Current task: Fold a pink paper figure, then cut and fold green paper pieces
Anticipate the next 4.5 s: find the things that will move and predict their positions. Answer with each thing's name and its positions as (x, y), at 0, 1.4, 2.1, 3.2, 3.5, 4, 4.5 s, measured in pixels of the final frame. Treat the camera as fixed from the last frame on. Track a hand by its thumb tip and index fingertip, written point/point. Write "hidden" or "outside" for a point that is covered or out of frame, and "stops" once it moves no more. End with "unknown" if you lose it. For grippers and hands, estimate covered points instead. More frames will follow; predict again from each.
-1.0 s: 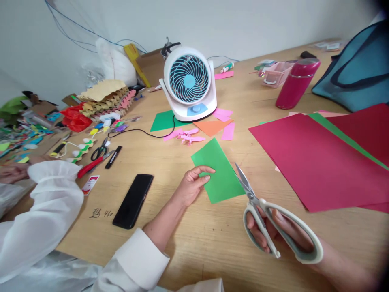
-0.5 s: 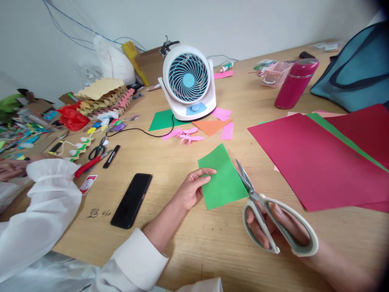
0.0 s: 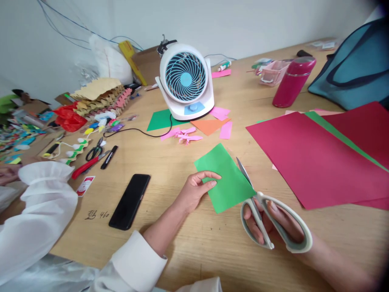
white-handled scissors: (259, 200) (262, 201) (262, 198) (264, 195) (266, 194) (301, 178) (339, 162)
green paper piece: (226, 179) (225, 179) (233, 189) (239, 197) (239, 200) (224, 179) (221, 178)
left hand: (219, 183)/(219, 179) (217, 185)/(218, 184) (223, 193)/(225, 192) (229, 201)/(232, 200) (229, 203)/(233, 203) (219, 186)/(219, 182) (217, 183)/(216, 168)
right hand: (264, 203)/(247, 217) (267, 202)/(253, 223) (264, 201)/(259, 228) (262, 197)/(261, 223) (269, 192)/(258, 213) unknown

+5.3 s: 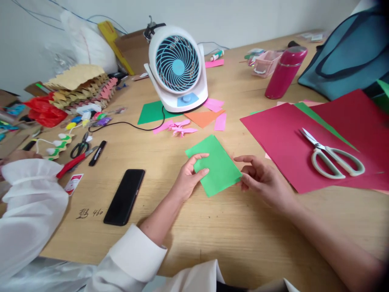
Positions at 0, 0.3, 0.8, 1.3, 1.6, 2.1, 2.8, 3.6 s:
green paper piece: (215, 165) (218, 162) (209, 159) (212, 158) (208, 152) (188, 148) (188, 155) (188, 155)
green paper piece: hidden (233, 168) (225, 169) (231, 172) (228, 169) (228, 166) (225, 170) (224, 176)
left hand: (211, 170)/(208, 156) (203, 162)/(198, 150) (195, 161)/(194, 152) (219, 184)/(217, 160) (210, 174)/(213, 165) (192, 165)/(195, 159) (216, 186)/(227, 179) (217, 174)/(210, 187)
right hand: (239, 173)/(235, 161) (244, 172)/(238, 162) (243, 171)/(238, 168) (241, 169)/(239, 173) (244, 166)/(240, 170) (252, 162)/(248, 166) (249, 167)/(243, 172) (239, 177)/(241, 181)

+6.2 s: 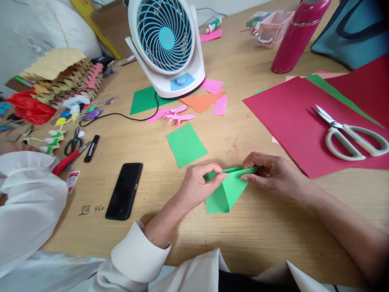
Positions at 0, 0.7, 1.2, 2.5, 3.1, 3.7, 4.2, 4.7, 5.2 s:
green paper piece: (228, 190) (232, 182) (231, 180) (233, 180) (233, 180) (230, 180) (224, 188) stops
right hand: (242, 177)/(246, 177) (245, 167)/(243, 155) (250, 160)/(246, 158) (253, 155)/(251, 156) (254, 154)/(250, 156) (253, 153)/(255, 157) (252, 168)/(250, 171) (253, 172)/(248, 175) (252, 172)/(247, 175)

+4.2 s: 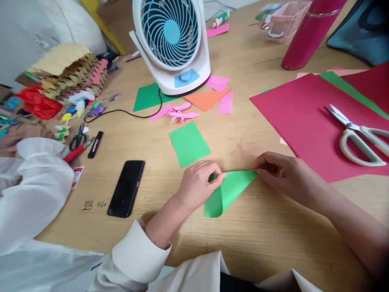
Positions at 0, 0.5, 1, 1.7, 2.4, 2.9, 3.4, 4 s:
green paper piece: (227, 190) (228, 190) (228, 189) (230, 191) (219, 181) (218, 180) (219, 181) (221, 181)
left hand: (223, 174)/(218, 180) (222, 175)/(219, 179) (222, 173)/(219, 177) (231, 180)/(234, 185) (254, 213)/(249, 179) (253, 216)/(249, 179) (254, 217)/(250, 180) (253, 219)/(247, 183)
right hand: (258, 171)/(256, 173) (259, 174)/(253, 177) (258, 174)/(252, 177) (259, 174)/(255, 179) stops

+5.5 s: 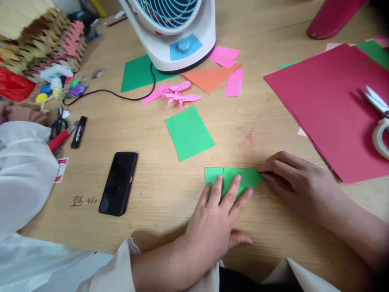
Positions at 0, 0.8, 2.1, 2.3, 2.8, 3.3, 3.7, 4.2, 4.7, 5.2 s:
green paper piece: (228, 180) (228, 180) (230, 179) (231, 179) (226, 179) (224, 179) (226, 178) (228, 184) (232, 184) (233, 186)
left hand: (252, 242)/(251, 190) (254, 241)/(247, 189) (256, 242)/(247, 188) (256, 242)/(247, 189) (273, 244)/(249, 188) (268, 231)/(256, 181) (263, 241)/(249, 189) (234, 259)/(229, 206) (240, 257)/(232, 205) (213, 195)/(236, 184)
right hand: (266, 174)/(262, 176) (278, 195)/(257, 175) (263, 211)/(262, 182) (267, 205)/(268, 176) (276, 206)/(261, 183) (274, 203)/(261, 183) (275, 202)/(260, 184) (276, 201)/(259, 184) (265, 210)/(248, 191) (264, 213)/(247, 194)

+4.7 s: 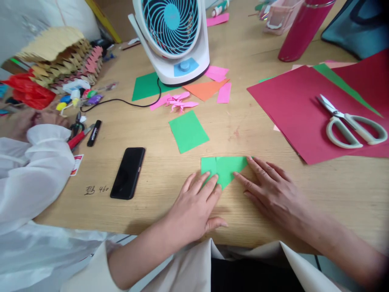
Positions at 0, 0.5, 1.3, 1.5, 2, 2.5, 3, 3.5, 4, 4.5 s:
green paper piece: (222, 170) (224, 171) (225, 170) (225, 169) (226, 167) (224, 169) (228, 158) (231, 160) (237, 154) (248, 140)
left hand: (228, 224)/(223, 187) (207, 180)/(226, 170) (205, 178)/(227, 171) (208, 179)/(227, 171) (222, 189)/(226, 168) (218, 177)/(218, 149) (215, 168)/(213, 157) (221, 171)/(218, 168) (224, 166)/(221, 166) (231, 142)/(219, 135)
right hand: (249, 189)/(235, 174) (248, 191)/(234, 177) (228, 214)/(220, 193) (225, 218)/(217, 197) (244, 196)/(225, 186) (240, 172)/(228, 163) (242, 168)/(234, 150) (244, 165)/(240, 150) unknown

